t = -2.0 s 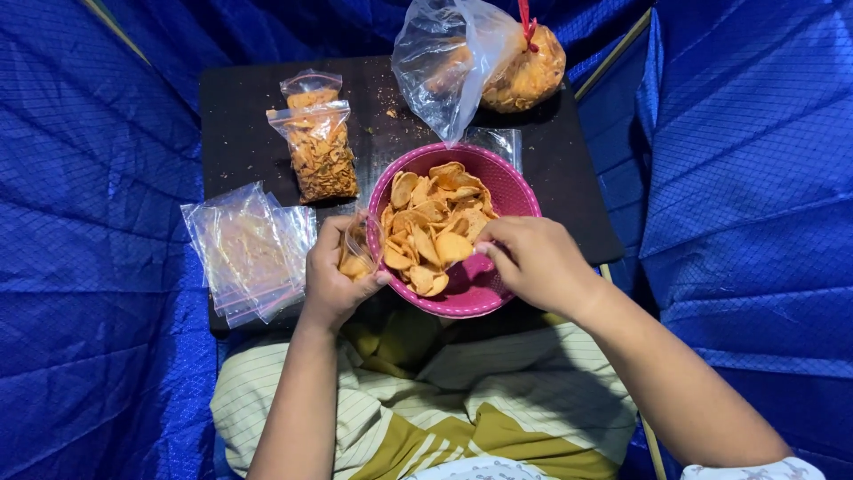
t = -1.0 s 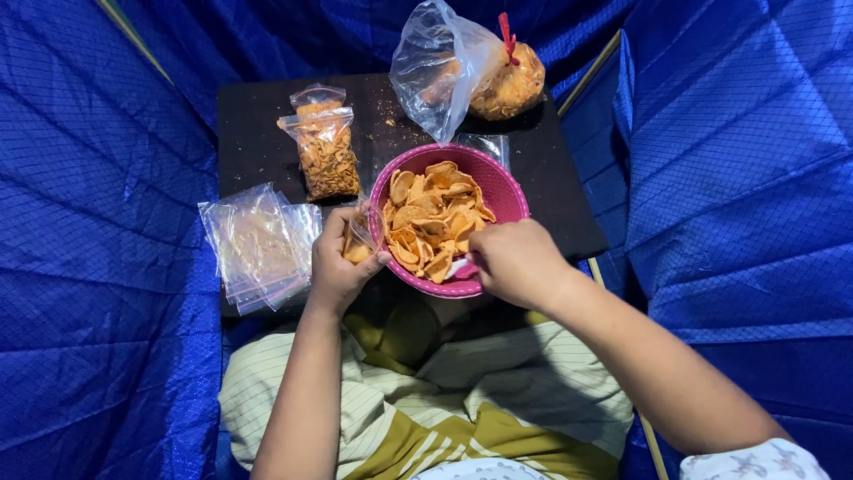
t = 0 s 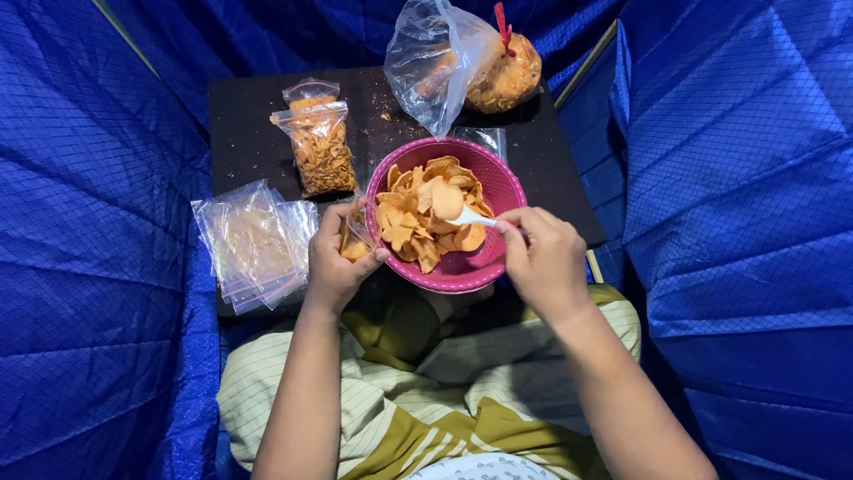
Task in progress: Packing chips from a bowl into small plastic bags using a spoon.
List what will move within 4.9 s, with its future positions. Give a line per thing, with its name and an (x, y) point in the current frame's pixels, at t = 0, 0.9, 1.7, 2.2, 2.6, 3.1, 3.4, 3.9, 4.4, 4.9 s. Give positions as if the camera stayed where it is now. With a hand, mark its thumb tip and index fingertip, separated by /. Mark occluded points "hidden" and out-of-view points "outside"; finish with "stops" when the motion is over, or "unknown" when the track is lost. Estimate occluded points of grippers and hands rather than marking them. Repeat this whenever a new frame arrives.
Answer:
white plastic spoon: (480, 220) (453, 237) (450, 214) (412, 213) (466, 233) (438, 233) (450, 231) (449, 209) (408, 212) (431, 206)
left hand: (390, 251)/(362, 213) (391, 250)/(363, 210) (400, 260)/(361, 201) (398, 262)/(357, 201) (399, 262)/(359, 200) (399, 257)/(361, 199) (401, 258)/(362, 200) stops
right hand: (499, 224)/(498, 226) (471, 242)/(474, 240) (474, 221)/(475, 225) (444, 222)/(434, 218) (486, 229)/(492, 231) (452, 235)/(453, 235) (470, 235)/(468, 236) (470, 213)/(475, 217) (436, 221)/(431, 216) (462, 220)/(454, 213)

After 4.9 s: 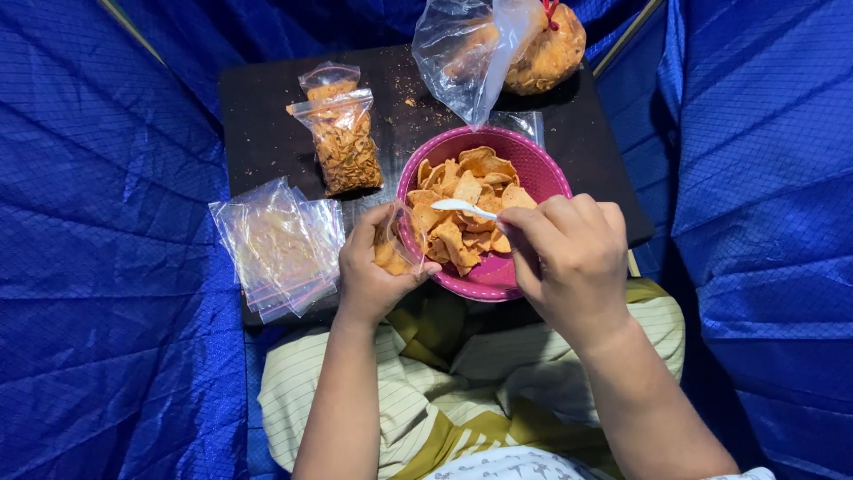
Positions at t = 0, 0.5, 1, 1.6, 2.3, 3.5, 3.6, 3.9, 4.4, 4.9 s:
white plastic spoon: (477, 211) (506, 251) (527, 239) (484, 249) (508, 214) (506, 250) (489, 252) (485, 251) (494, 241) (494, 250)
right hand: (512, 226)/(505, 219) (535, 258)/(531, 246) (549, 238)/(553, 236) (499, 246)/(501, 246) (539, 215)/(540, 218) (522, 250)/(527, 246) (508, 252)/(512, 249) (508, 248)/(509, 244) (515, 234)/(520, 240) (512, 246)/(515, 248)

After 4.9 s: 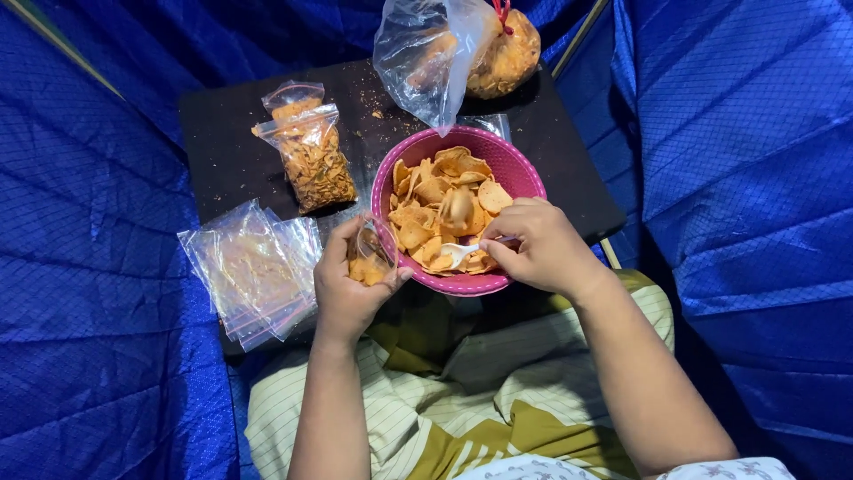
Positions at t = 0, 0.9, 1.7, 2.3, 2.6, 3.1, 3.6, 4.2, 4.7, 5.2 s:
white plastic spoon: (469, 249) (495, 228) (510, 232) (507, 212) (493, 222) (449, 225) (504, 248) (503, 260) (502, 241) (463, 242)
small open zip bag partly filled with chips: (371, 256) (374, 259) (382, 257) (380, 254) (378, 256) (372, 253) (376, 256) (365, 258) (360, 239) (376, 238)
left hand: (419, 271)/(370, 216) (419, 275)/(371, 221) (431, 280)/(378, 217) (421, 273)/(376, 212) (420, 273)/(376, 214) (417, 274)/(371, 215) (420, 271)/(372, 214) (405, 259)/(353, 220) (412, 236)/(372, 199) (420, 246)/(376, 202)
right hand: (486, 243)/(489, 246) (517, 221)/(520, 229) (530, 228)/(537, 238) (532, 219)/(536, 223) (520, 224)/(526, 227) (480, 235)/(479, 232) (519, 252)/(528, 250) (530, 275)/(518, 261) (546, 248)/(525, 235) (500, 251)/(484, 240)

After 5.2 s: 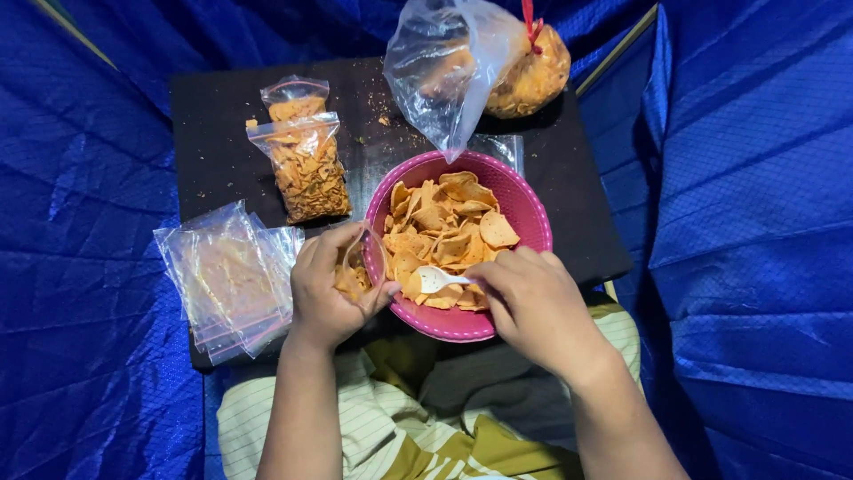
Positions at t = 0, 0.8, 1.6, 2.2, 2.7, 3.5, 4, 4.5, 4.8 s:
white plastic spoon: (450, 279) (451, 282) (476, 263) (452, 281) (460, 278) (390, 280) (464, 282) (439, 280) (438, 279)
left hand: (403, 282)/(362, 228) (402, 289)/(363, 228) (400, 296)/(359, 224) (400, 297)/(359, 225) (404, 314)/(362, 222) (413, 318)/(364, 232) (408, 303)/(361, 237) (384, 339)/(356, 222) (369, 347)/(346, 229)
right hand: (489, 294)/(474, 280) (480, 283)/(475, 279) (510, 276)/(502, 264) (479, 286)/(474, 281) (490, 274)/(483, 275) (433, 296)/(419, 293) (492, 291)/(489, 287) (465, 286)/(464, 279) (461, 284)/(460, 276)

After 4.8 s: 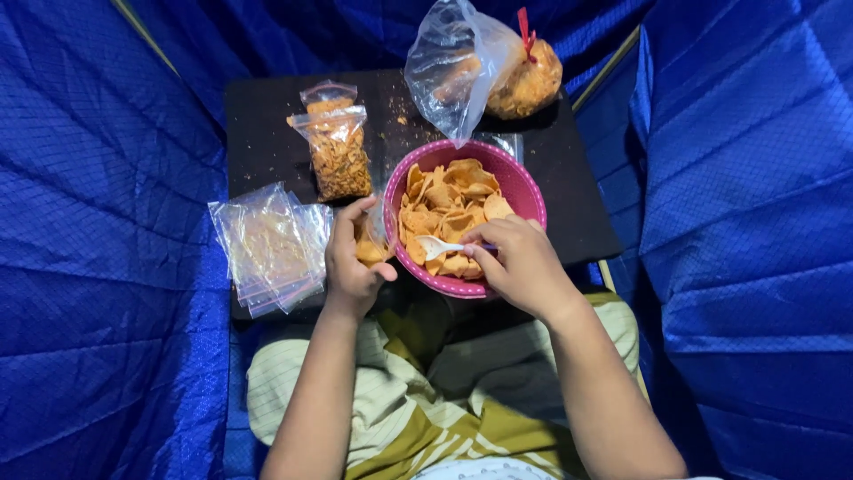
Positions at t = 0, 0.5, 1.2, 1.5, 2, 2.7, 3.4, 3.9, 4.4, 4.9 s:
white plastic spoon: (449, 247) (463, 234) (410, 232) (406, 229) (406, 233) (388, 244) (379, 246) (372, 239) (384, 266) (493, 228)
small open zip bag partly filled with chips: (373, 237) (378, 236) (376, 246) (377, 244) (378, 250) (384, 257) (382, 263) (383, 262) (378, 259) (386, 254)
left hand: (391, 287)/(372, 199) (402, 284)/(383, 200) (409, 285)/(372, 200) (417, 283)/(374, 192) (416, 294)/(373, 204) (410, 295)/(372, 225) (415, 300)/(378, 236) (420, 303)/(383, 236) (416, 284)/(380, 226) (419, 288)/(386, 219)
right hand: (469, 251)/(468, 244) (489, 240)/(485, 236) (434, 244)/(433, 237) (437, 236)/(433, 235) (438, 248)/(430, 240) (420, 247)/(412, 252) (409, 276)/(392, 252) (397, 248)/(392, 240) (417, 261)/(409, 257) (517, 231)/(522, 224)

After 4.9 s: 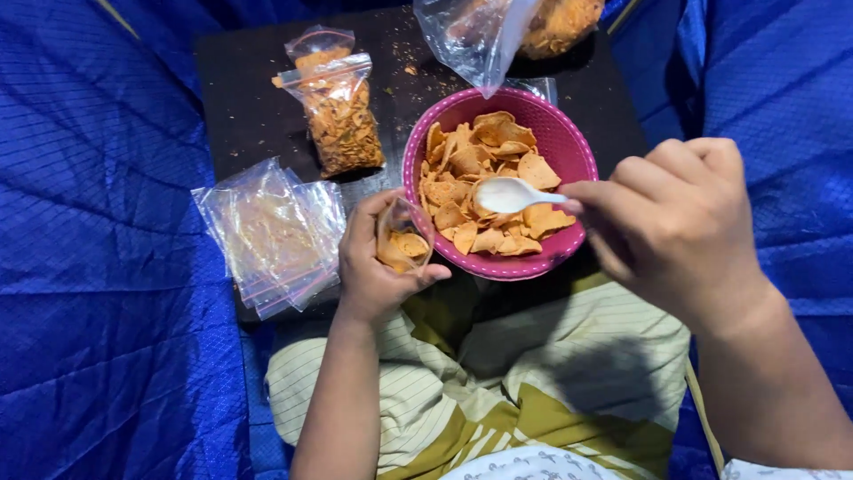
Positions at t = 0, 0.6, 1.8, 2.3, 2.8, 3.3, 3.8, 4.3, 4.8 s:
white plastic spoon: (533, 197) (539, 219) (561, 180) (543, 197) (531, 204) (546, 209) (542, 215) (562, 190) (537, 218)
small open zip bag partly filled with chips: (403, 237) (402, 226) (402, 212) stops
left hand: (445, 275)/(398, 194) (454, 248)/(398, 175) (452, 217)/(402, 169) (454, 215)/(402, 169) (445, 211)/(396, 167) stops
right hand: (565, 200)/(572, 190) (567, 222)/(560, 207) (603, 154)/(581, 175) (568, 171)/(558, 185) (557, 186)/(551, 193) (571, 206)/(570, 213) (573, 203)/(566, 214) (599, 171)/(588, 186) (556, 211)/(553, 215)

